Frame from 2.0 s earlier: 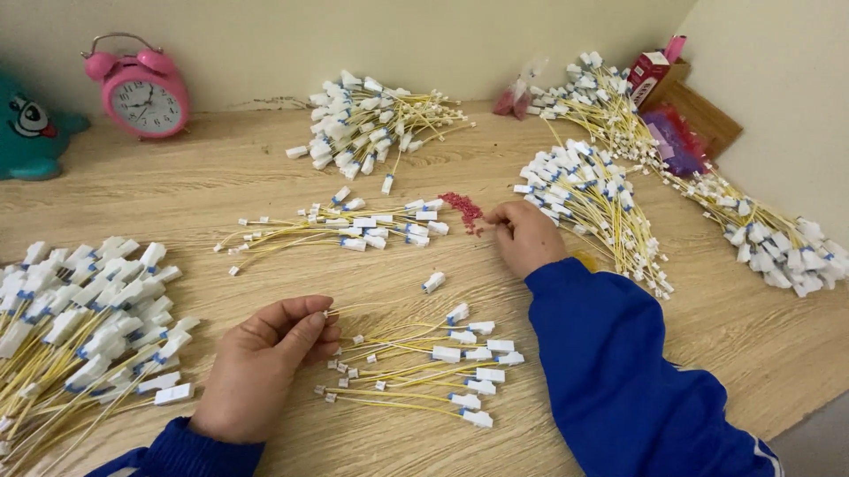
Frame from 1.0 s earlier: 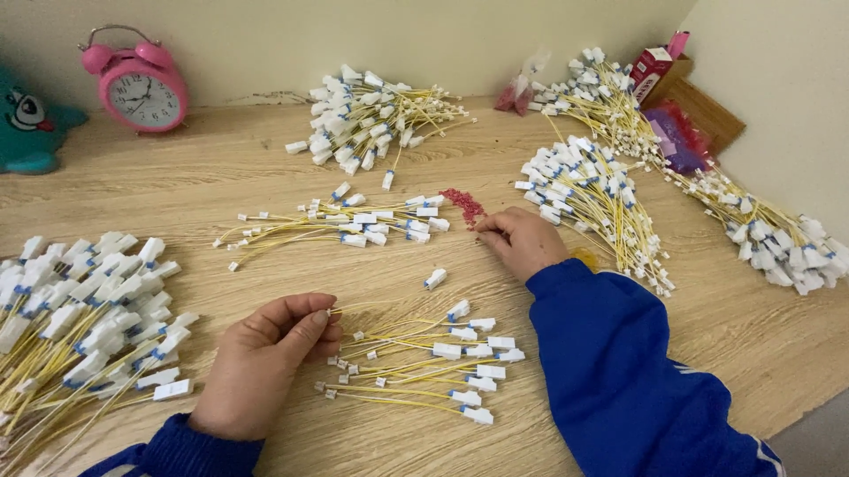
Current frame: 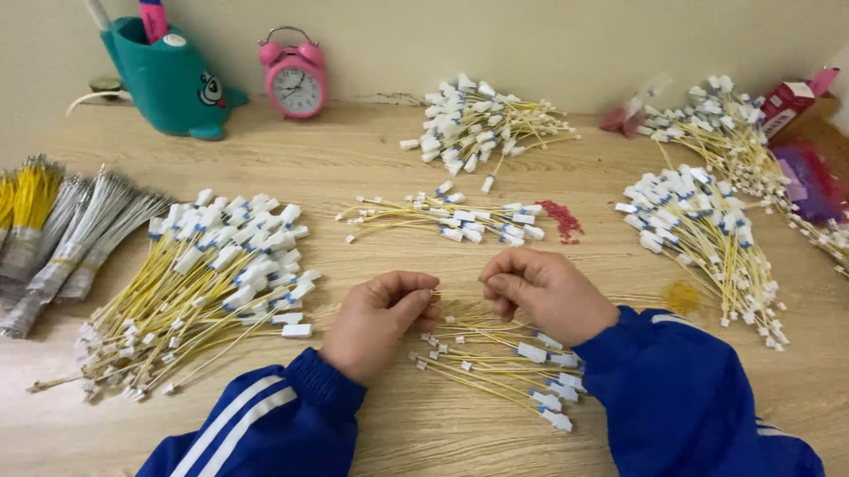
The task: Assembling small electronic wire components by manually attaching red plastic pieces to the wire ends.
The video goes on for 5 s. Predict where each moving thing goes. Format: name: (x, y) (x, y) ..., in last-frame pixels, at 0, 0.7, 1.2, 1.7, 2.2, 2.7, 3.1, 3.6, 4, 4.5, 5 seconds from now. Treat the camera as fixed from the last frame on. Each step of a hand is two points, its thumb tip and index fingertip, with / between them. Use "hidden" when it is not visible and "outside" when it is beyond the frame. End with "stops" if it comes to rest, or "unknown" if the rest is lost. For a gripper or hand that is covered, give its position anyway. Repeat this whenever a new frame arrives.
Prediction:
yellow wire with white connectors: (475, 291) (471, 295) (470, 297) (473, 296) (466, 300) (471, 301) (470, 299) (477, 305) (486, 307) (492, 337) hidden
tiny red plastic piece: (480, 280) (433, 289) (431, 291) (433, 294) (432, 291) (433, 295) (433, 293) (437, 300) (445, 304) hidden hidden
left hand: (429, 295)/(435, 284) (427, 291)/(427, 271) (431, 295)/(428, 273) (431, 294)/(429, 272) (428, 292)/(423, 269) (428, 296)/(423, 269) (430, 294)/(425, 269) (434, 303)/(429, 272) (443, 310)/(439, 275) (453, 322)/(459, 311) (447, 309)/(452, 312)
right hand: (490, 283)/(482, 282) (445, 290)/(435, 288) (439, 289)/(428, 286) (442, 296)/(437, 293) (443, 291)/(437, 291) (440, 296)/(434, 297) (442, 291)/(440, 288) (443, 301)/(439, 300) (449, 310)/(444, 302) (478, 303)/(470, 307) (439, 241)/(446, 239)

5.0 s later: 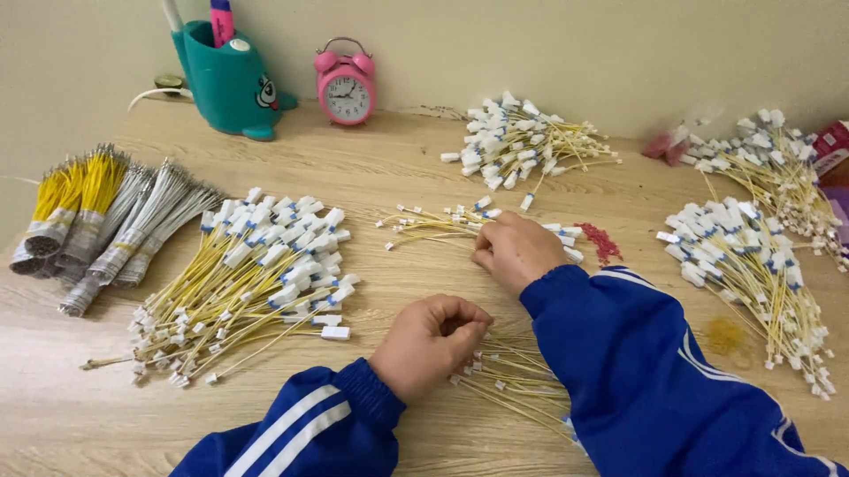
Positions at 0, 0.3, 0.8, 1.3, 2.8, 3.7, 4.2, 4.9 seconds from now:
yellow wire with white connectors: hidden hidden (527, 275) (512, 285) (502, 314) (524, 307) stops
yellow wire with white connectors: (440, 237) (442, 244) (460, 254) (453, 249) stops
tiny red plastic piece: hidden hidden hidden hidden hidden hidden (603, 263) (557, 283)
left hand: (485, 325)/(489, 328) (472, 320)/(479, 309) (451, 298)/(426, 260) (452, 296)/(453, 271) (486, 322)/(491, 315) (473, 319)/(477, 311) stops
right hand: (477, 255)/(484, 254) (488, 273)/(494, 266) (544, 267)/(527, 271) (541, 270)/(539, 292) (506, 317)/(499, 318) (614, 270)/(600, 264) (612, 267)/(604, 265) (607, 265)/(602, 265)

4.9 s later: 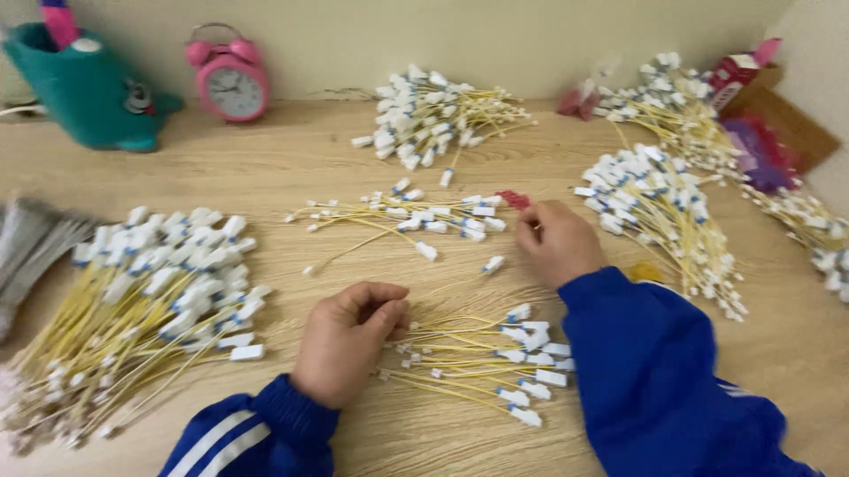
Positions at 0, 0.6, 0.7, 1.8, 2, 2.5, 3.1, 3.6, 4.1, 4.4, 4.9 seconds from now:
yellow wire with white connectors: (448, 286) (428, 300) (427, 302) (441, 299) (443, 301) (444, 311) (442, 309) (449, 308) (456, 316) (462, 320) hidden
tiny red plastic piece: (478, 255) (427, 286) (420, 293) (400, 298) (403, 300) (402, 311) (403, 308) (403, 307) hidden hidden hidden
left hand: (402, 304)/(405, 298) (401, 302)/(406, 291) (401, 301)/(406, 290) (401, 299)/(394, 279) (404, 303)/(397, 282) (406, 313)/(397, 283) (403, 308)/(396, 286) (401, 310)/(395, 281) (409, 322)/(411, 289) (422, 332)/(419, 318) (399, 304)/(403, 292)
right hand: (525, 228)/(522, 229) (442, 297)/(432, 289) (434, 307)/(425, 295) (406, 303)/(405, 297) (403, 303)/(405, 295) (405, 313)/(404, 312) (413, 309)/(408, 304) (414, 312)/(404, 300) (422, 322)/(409, 315) (418, 252)/(430, 244) (407, 231)/(405, 221)

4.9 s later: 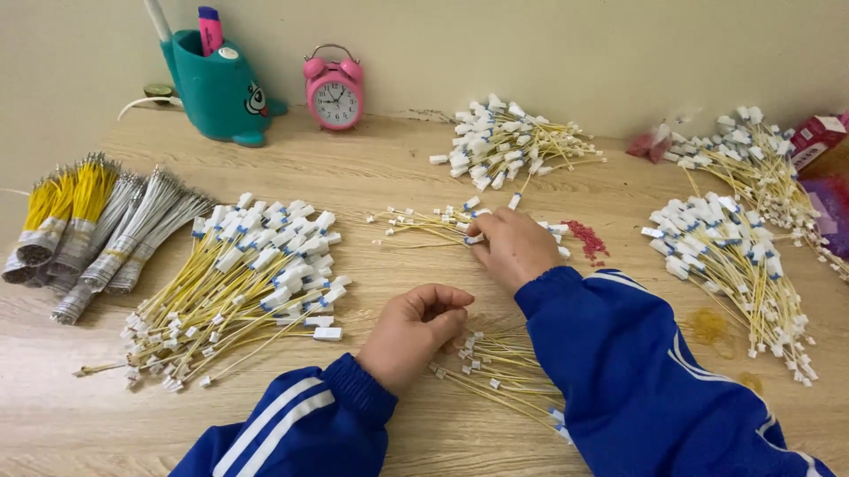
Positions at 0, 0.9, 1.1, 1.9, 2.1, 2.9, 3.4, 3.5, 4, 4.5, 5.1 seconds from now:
yellow wire with white connectors: hidden (491, 247) (504, 283) (511, 302) (511, 305) (509, 301) (511, 307) (511, 307) (492, 310) (480, 308) (502, 311)
tiny red plastic piece: hidden hidden hidden hidden hidden (591, 262) (549, 277) (539, 281) (483, 303) (472, 300) (462, 301)
left hand: (464, 314)/(468, 303) (426, 278)/(439, 272) (438, 286)/(444, 274) (460, 311)/(462, 313) (453, 308)/(455, 316) (452, 308)/(454, 314) (455, 307)/(455, 312) (450, 303)/(454, 308) (459, 303)/(460, 309) stops
right hand: (475, 247)/(474, 238) (504, 250)/(503, 247) (521, 285)/(519, 283) (524, 307)/(523, 301) (564, 278)/(554, 276) (598, 266)/(590, 260) (589, 259)/(594, 266) (599, 255)/(594, 255) (490, 309)/(482, 293) (477, 307)/(473, 296) (466, 305)/(462, 295)

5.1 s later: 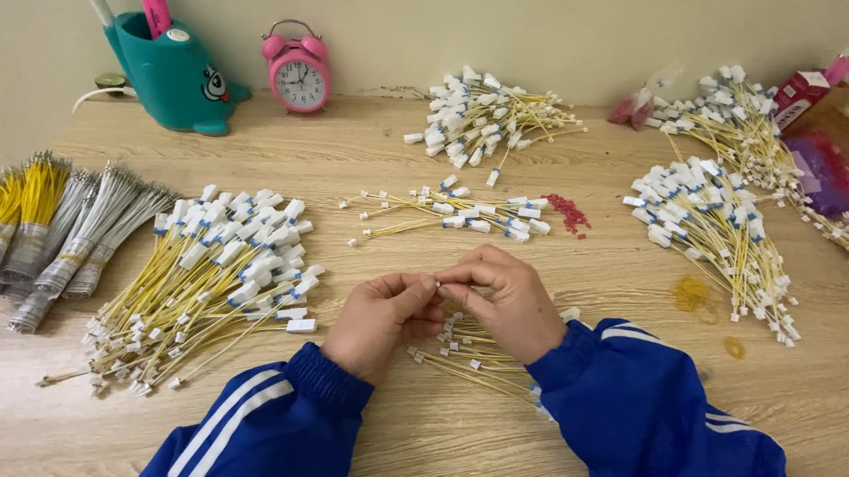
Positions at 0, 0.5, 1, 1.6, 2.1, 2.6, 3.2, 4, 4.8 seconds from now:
yellow wire with white connectors: (407, 228) (407, 228) (407, 228) (407, 228) (405, 227) (447, 223) (491, 273) (477, 274) (482, 287)
yellow wire with white connectors: (480, 290) (482, 300) (483, 293) (467, 308) hidden hidden hidden hidden hidden
left hand: (434, 281)/(440, 290) (434, 286)/(440, 294) (432, 285)/(440, 292) (455, 302)/(457, 317) (443, 300)/(445, 293) (422, 280)/(414, 262) (425, 285)/(431, 267) (421, 294)/(428, 279) (423, 292)/(430, 284)
right hand: (442, 286)/(438, 276) (442, 288)/(438, 288) (446, 293)/(440, 282) (469, 295)/(460, 293) (434, 226)/(432, 223) (470, 232)/(466, 222) (528, 282)/(521, 271) (572, 254)/(568, 250) (589, 235)/(583, 231)

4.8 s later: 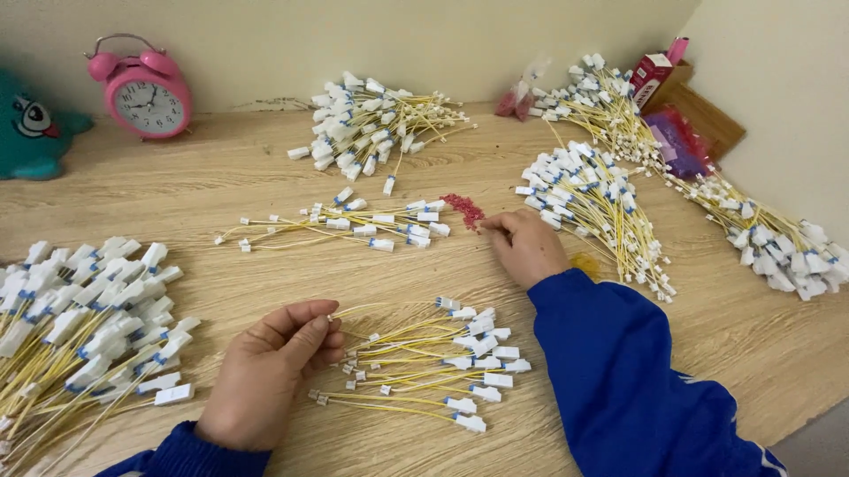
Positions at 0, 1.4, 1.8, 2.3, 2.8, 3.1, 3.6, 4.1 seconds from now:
yellow wire with white connectors: (387, 303) (339, 318) (340, 326) (350, 326) (349, 326) (375, 314) (374, 320) (372, 322)
tiny red plastic piece: (480, 229) hidden hidden hidden (337, 313) (332, 316) (328, 321) (327, 322)
left hand: (325, 322)/(333, 311) (340, 308)/(345, 305) (334, 309)/(342, 311) (337, 315)/(342, 319) (340, 316)/(348, 315) (328, 312)/(329, 296) stops
right hand: (489, 230)/(484, 226) (335, 295)/(337, 313) (333, 292)/(326, 304) (339, 304)/(330, 300) (337, 310)/(330, 304) (340, 313)/(335, 309) (334, 324)/(325, 323) (338, 316)/(329, 319)

